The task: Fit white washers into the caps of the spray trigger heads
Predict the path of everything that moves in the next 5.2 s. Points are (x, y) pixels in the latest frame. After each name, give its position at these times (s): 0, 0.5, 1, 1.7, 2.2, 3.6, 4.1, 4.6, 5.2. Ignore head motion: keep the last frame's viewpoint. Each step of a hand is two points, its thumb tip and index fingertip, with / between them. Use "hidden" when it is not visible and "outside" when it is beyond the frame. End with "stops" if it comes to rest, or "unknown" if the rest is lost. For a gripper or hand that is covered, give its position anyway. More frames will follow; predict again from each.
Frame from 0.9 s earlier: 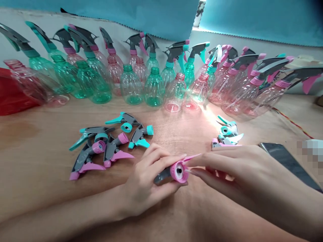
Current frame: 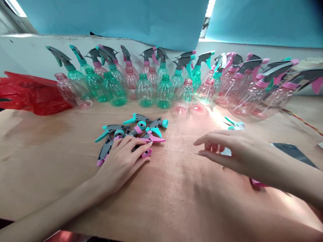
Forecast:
teal and grey spray head: (235, 125) (235, 125) (240, 125) (227, 116) (195, 141) (185, 145) (183, 145) (185, 154) (186, 149)
white washer: hidden hidden hidden (227, 118) (198, 145) hidden hidden hidden hidden
left hand: (147, 156)/(151, 146) (194, 145)/(194, 138) (239, 127)/(229, 123) (229, 125)/(230, 114) (196, 148)/(204, 138) (186, 152)/(191, 149) (185, 152)/(190, 148) (189, 158)/(191, 153) (190, 157)/(194, 146)
right hand: (203, 154)/(196, 147) (243, 132)/(233, 124) (255, 122)/(245, 119) (242, 127)/(238, 129) (219, 138)/(224, 141) (195, 155)/(200, 151) (194, 155)/(201, 152) (204, 158)/(202, 156) (191, 153)/(200, 147)

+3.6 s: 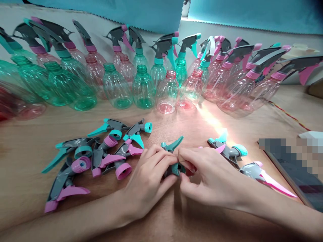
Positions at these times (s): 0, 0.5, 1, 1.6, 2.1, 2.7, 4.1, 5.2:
teal and grey spray head: (173, 160) (171, 160) (174, 172) (175, 168) (177, 167) (174, 163) stops
left hand: (175, 171)/(180, 167) (173, 170)/(179, 166) (179, 180)/(181, 173) (180, 179)/(184, 166) (176, 178)/(184, 172) (175, 172)/(179, 171) (175, 172)/(175, 176) (180, 173)/(182, 162)
right hand: (186, 177)/(192, 174) (185, 176)/(193, 174) (197, 178)/(195, 178) (181, 179)/(191, 168) (189, 185)/(195, 179) (187, 181)/(192, 181) (196, 179)/(190, 182) (197, 174)/(198, 196)

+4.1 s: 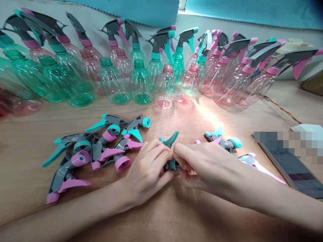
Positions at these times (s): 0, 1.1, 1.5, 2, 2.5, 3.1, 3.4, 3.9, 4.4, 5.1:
white washer: hidden (177, 161) (180, 154) (175, 158) (174, 160) (171, 154) (174, 158) stops
left hand: (172, 164)/(172, 167) (176, 164)/(178, 154) (179, 164)/(177, 152) (181, 168)/(179, 153) (180, 171)/(179, 159) (175, 163)/(174, 151) (177, 167)/(176, 156) (179, 169)/(178, 154) (181, 171)/(179, 154) (178, 168)/(178, 151)
right hand: (192, 170)/(186, 172) (192, 164)/(193, 183) (191, 157)/(204, 158) (187, 157)/(189, 156) (176, 161)/(178, 153) (180, 156)/(171, 160) (178, 161)/(178, 162) (182, 157)/(177, 158) (183, 159)/(178, 160) (183, 157)/(176, 159)

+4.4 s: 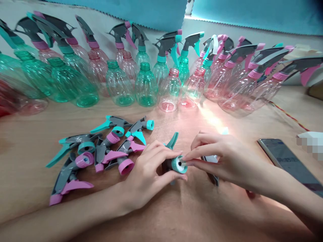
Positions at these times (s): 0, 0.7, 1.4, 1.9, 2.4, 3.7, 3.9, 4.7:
teal and grey spray head: (175, 161) (173, 159) (175, 159) (156, 139) hidden (137, 133) stops
pink and grey spray head: (211, 163) (211, 163) (211, 163) (211, 163) (211, 163) (196, 165) (197, 164) (192, 160)
white washer: (180, 164) (180, 162) (181, 164) (163, 142) hidden hidden hidden hidden
left hand: (186, 176)/(184, 158) (183, 173)/(183, 155) (183, 173)/(186, 155) (165, 150)/(168, 132) (166, 152)/(165, 136) (211, 172)/(210, 168) (212, 171)/(209, 163) (200, 162)/(202, 160)
right hand: (188, 164)/(183, 165) (189, 161)/(181, 164) (192, 165)/(185, 170) (205, 161)/(193, 161) (227, 140)/(216, 128) (219, 165)/(233, 173) (213, 168)/(220, 164) (208, 167)/(212, 165)

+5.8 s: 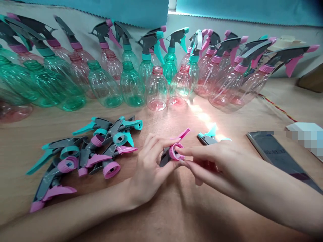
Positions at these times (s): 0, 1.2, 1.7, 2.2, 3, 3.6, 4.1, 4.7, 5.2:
pink and grey spray head: (172, 152) (177, 156) (178, 158) (180, 158) (176, 153) stops
left hand: (182, 158)/(180, 146) (187, 162)/(186, 153) (186, 165)/(187, 156) (189, 168)/(188, 156) (187, 164)/(184, 150) (187, 166)/(185, 151) (186, 165)/(183, 152) (189, 167)/(185, 153) (188, 164)/(185, 152)
right hand: (189, 165)/(187, 172) (187, 156)/(185, 158) (189, 161)/(185, 167) (206, 172)/(205, 182) (189, 160)/(189, 162) (193, 153)/(187, 156) (188, 157)/(182, 156) (190, 159)/(189, 160) (187, 158)/(184, 156)

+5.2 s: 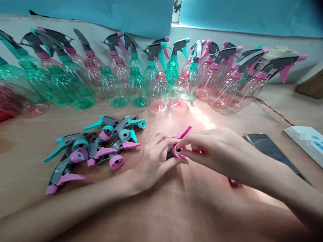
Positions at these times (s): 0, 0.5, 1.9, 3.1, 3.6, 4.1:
pink and grey spray head: (175, 150) (143, 154) (110, 142) stops
teal and grey spray head: hidden hidden (218, 144) (168, 152) (167, 156) (165, 155)
white washer: (179, 151) (146, 153) hidden hidden hidden hidden
left hand: (185, 158)/(184, 147) (150, 158)/(152, 140) (210, 155)/(210, 148) (170, 157)/(171, 143) (172, 163)/(174, 152) (168, 161)/(171, 157)
right hand: (185, 152)/(182, 151) (185, 155)/(181, 156) (223, 134)/(214, 119) (192, 143)/(201, 148) (177, 161)/(179, 152) (178, 164)/(179, 159)

